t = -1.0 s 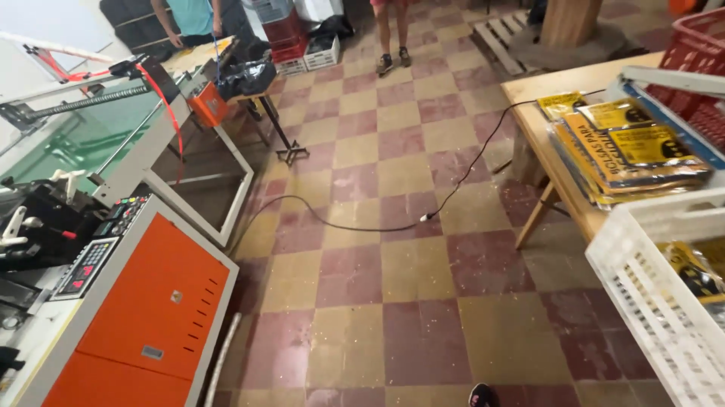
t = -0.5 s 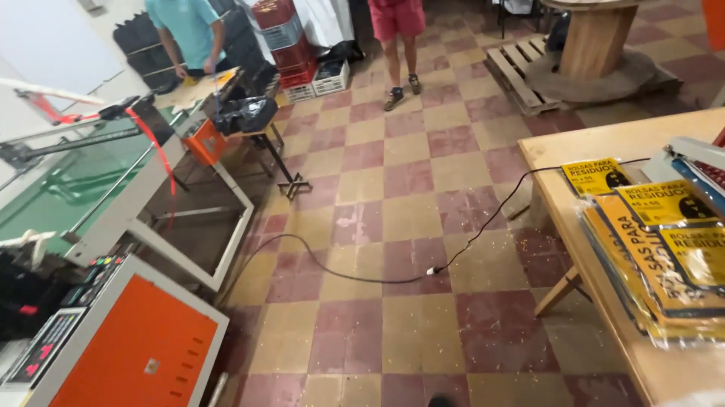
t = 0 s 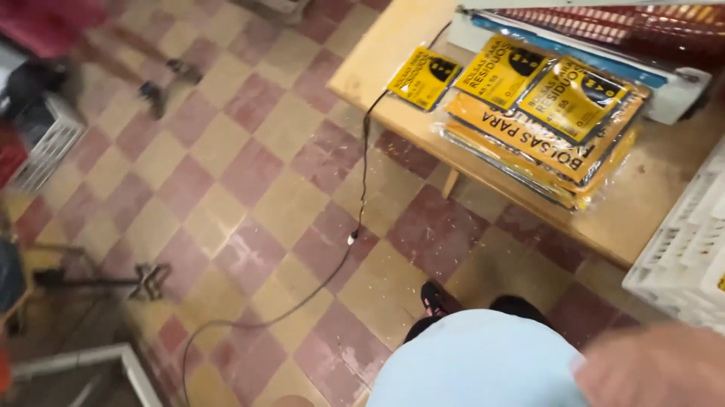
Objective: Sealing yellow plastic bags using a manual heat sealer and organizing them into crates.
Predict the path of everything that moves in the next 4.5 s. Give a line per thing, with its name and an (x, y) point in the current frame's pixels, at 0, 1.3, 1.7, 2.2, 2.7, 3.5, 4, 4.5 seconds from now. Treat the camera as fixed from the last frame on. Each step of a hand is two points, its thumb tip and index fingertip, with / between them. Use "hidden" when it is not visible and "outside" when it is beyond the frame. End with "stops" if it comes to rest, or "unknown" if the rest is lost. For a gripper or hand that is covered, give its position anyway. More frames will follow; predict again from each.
yellow packet of trash bags: (501, 71) (486, 66) (483, 35) (486, 72) (494, 55) (497, 37) (497, 40) (496, 44)
yellow packet of trash bags: (573, 99) (549, 112) (551, 71) (553, 109) (563, 85) (567, 67) (568, 44) (568, 44)
manual heat sealer with gray lever: (578, 45) (578, 45) (578, 45) (578, 45) (578, 45) (578, 45) (578, 45) outside
left hand: (427, 403)/(424, 397) (486, 44)/(483, 50) (475, 31)/(472, 39) (473, 62)/(470, 66) (472, 48)/(471, 50) (477, 33)/(475, 36) stops
right hand: (558, 339)/(556, 337) (584, 90)/(600, 100) (589, 66)/(596, 58) (588, 91)/(615, 80) (600, 69)/(639, 53) (525, 75)/(554, 48) outside outside/(609, 9)

